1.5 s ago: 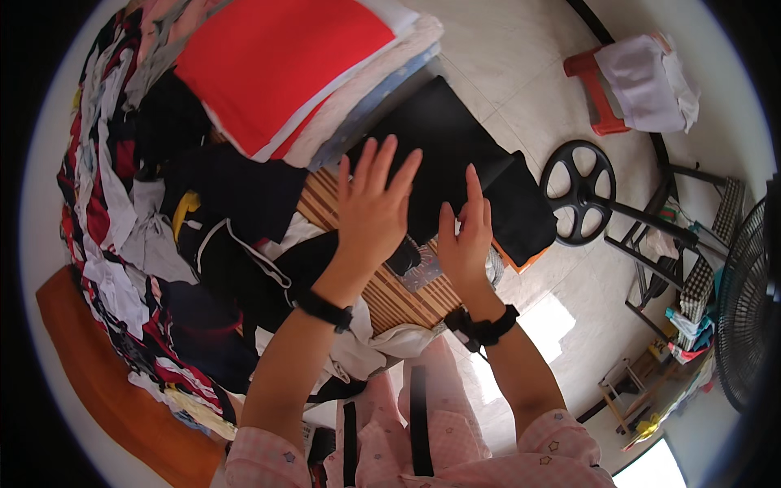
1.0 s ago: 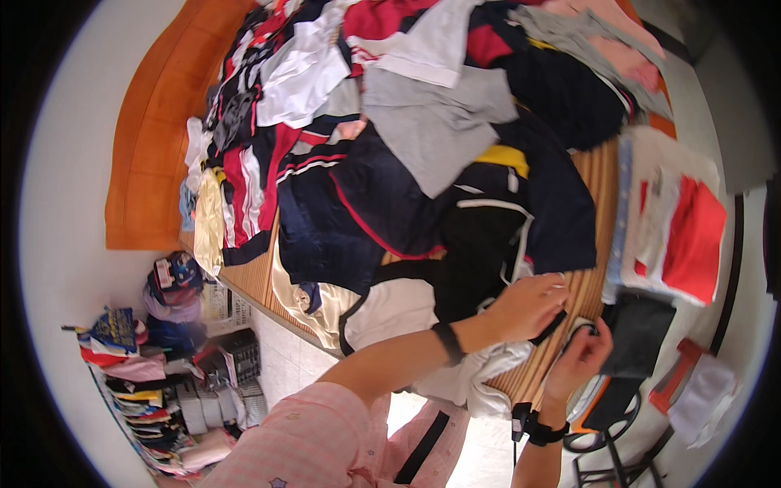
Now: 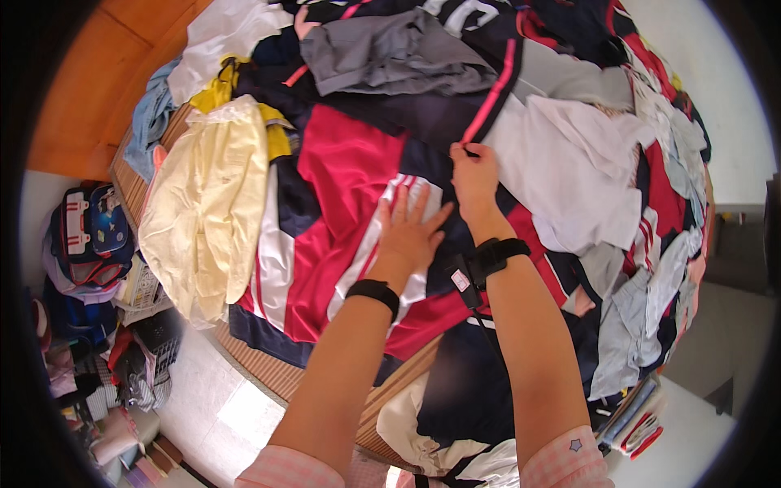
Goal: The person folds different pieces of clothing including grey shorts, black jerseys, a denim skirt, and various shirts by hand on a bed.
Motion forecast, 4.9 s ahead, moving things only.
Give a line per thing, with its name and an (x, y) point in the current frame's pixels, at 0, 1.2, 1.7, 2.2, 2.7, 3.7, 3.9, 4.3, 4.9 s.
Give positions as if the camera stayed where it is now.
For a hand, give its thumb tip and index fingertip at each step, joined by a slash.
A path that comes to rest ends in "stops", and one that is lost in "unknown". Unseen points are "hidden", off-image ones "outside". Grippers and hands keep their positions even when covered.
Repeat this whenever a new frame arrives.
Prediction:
dark grey shorts: (393, 56) (472, 438) (458, 420) (546, 487) outside outside outside outside (484, 448)
black number 10 jersey: (421, 107) (468, 369) stops
left hand: (439, 234)/(446, 205) (455, 482)/(467, 471) (418, 455)/(433, 444) outside outside outside outside outside (426, 465)/(433, 461)
right hand: (451, 145)/(467, 145) (519, 480)/(523, 476) (481, 441)/(485, 434) outside outside outside outside outside outside/(450, 487)

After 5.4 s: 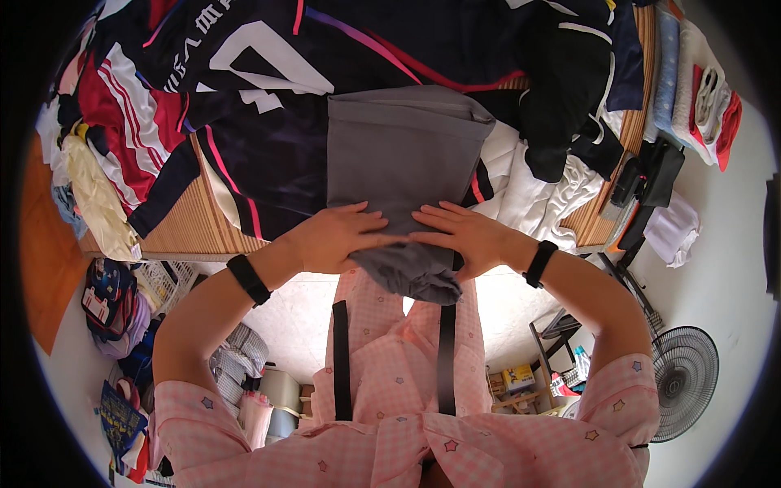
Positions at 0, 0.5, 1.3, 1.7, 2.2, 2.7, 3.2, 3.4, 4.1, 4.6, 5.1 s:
dark grey shorts: (403, 177) (406, 142) (402, 143) (402, 141) (401, 147) (401, 154) (477, 189) (602, 232) (733, 193) (712, 119) (721, 118)
left hand: (359, 259)/(394, 239) (362, 137)/(350, 128) (402, 146)/(413, 116) (400, 144)/(402, 106) (375, 168)/(337, 156) (368, 156)/(331, 150) (423, 234)/(450, 199) (554, 272)/(585, 241) (733, 121)/(717, 161) (727, 106)/(714, 81) (727, 123)/(739, 110)
right hand: (455, 280)/(412, 237) (458, 138)/(453, 139) (416, 128)/(436, 91) (423, 128)/(442, 84) (425, 135)/(409, 85) (425, 143)/(402, 95) (493, 215)/(464, 129) (584, 249)/(618, 180) (750, 218)/(744, 184) (711, 142)/(698, 135) (731, 161)/(741, 164)

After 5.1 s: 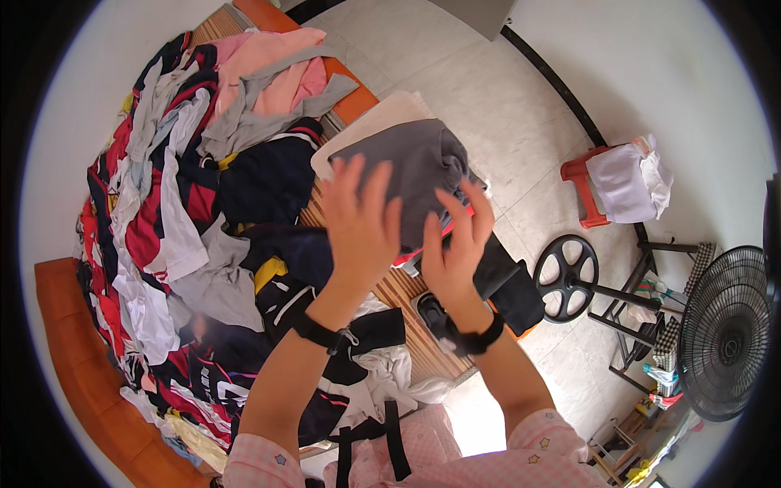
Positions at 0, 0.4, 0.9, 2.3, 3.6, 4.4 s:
light grey shorts: (220, 281) (220, 281) (220, 281) (285, 342) (150, 418) (142, 442)
left hand: (387, 202)/(373, 170) (396, 225)/(395, 193) (280, 287)/(253, 283) (279, 368)/(271, 366) (120, 464)/(108, 451) unknown
right hand: (432, 220)/(447, 194) (406, 222)/(417, 194) (282, 272)/(280, 259) (268, 382)/(275, 365) (156, 446)/(157, 420) unknown

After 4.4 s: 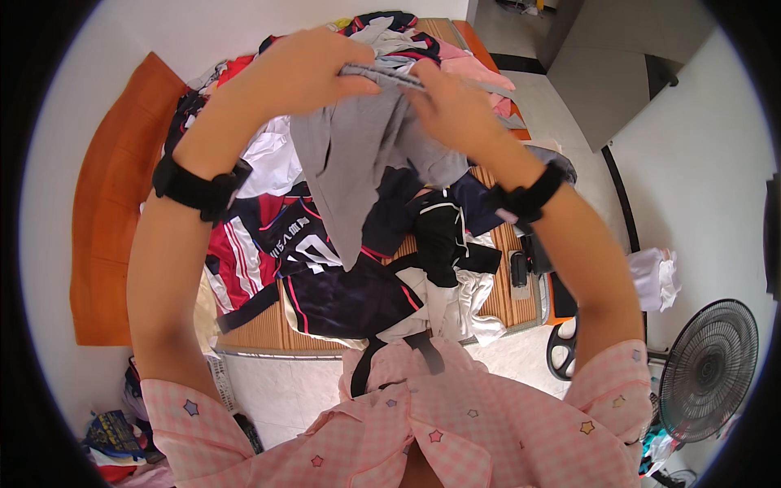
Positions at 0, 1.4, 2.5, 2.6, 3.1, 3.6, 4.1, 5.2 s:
light grey shorts: (366, 140) (474, 189) (466, 166) (464, 164) (398, 179) (376, 165) (348, 165) (389, 291)
left hand: (370, 83)/(358, 66) (407, 88)/(429, 59) (466, 230)/(440, 184) (460, 212)/(439, 181) (372, 147)/(353, 140) (333, 165)/(335, 126) (299, 184)/(307, 162) (372, 340)/(385, 322)
right hand: (403, 98)/(411, 70) (498, 120)/(499, 127) (489, 126)/(476, 113) (491, 128)/(477, 117) (440, 158)/(446, 129) (387, 141)/(381, 135) (360, 169)/(363, 151) (411, 335)/(409, 325)

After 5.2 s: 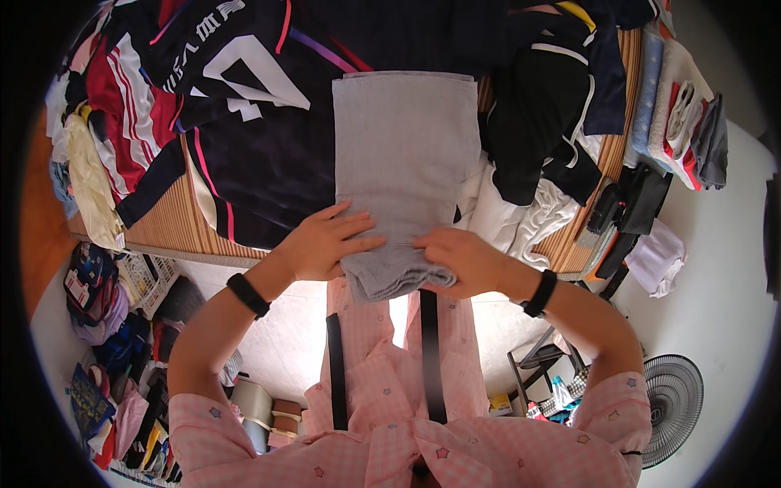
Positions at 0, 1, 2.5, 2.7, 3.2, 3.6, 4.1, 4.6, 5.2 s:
light grey shorts: (403, 177) (403, 132) (396, 136) (403, 126) (661, 160) (738, 149) (719, 148) stops
left hand: (352, 261)/(381, 235) (393, 143)/(392, 105) (351, 157)/(336, 166) (351, 145)/(348, 141) (648, 141)/(632, 112) (730, 136)/(726, 126) (676, 123)/(665, 120) (358, 119)/(353, 123) (171, 66)/(157, 61)
right hand: (429, 279)/(427, 255) (418, 136)/(417, 98) (444, 159)/(441, 171) (457, 139)/(445, 143) (694, 204)/(681, 174) (739, 194)/(729, 185) (703, 190)/(704, 191) (503, 157)/(505, 154) (264, 8)/(265, 5)

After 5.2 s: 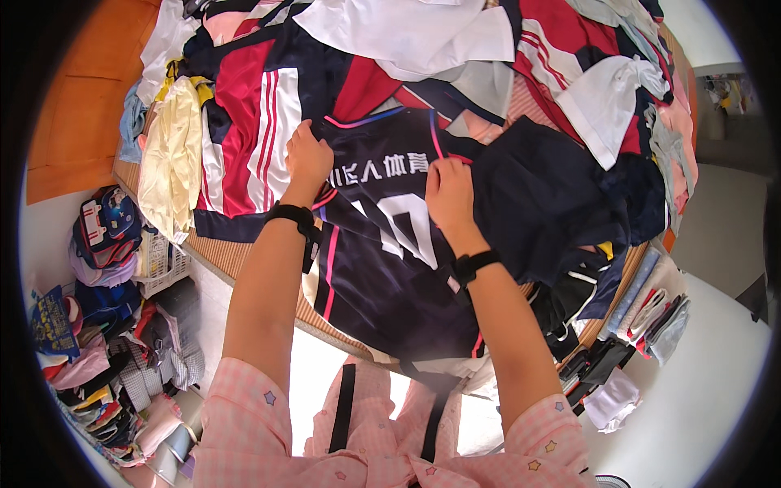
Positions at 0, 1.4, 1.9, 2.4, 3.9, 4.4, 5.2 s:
black number 10 jersey: (390, 232) (442, 375) outside outside hidden outside (374, 391)
left hand: (324, 141)/(311, 123) (450, 442)/(461, 436) outside outside outside outside (327, 361)/(315, 359)
right hand: (432, 169)/(434, 167) (553, 286)/(558, 289) outside outside unknown

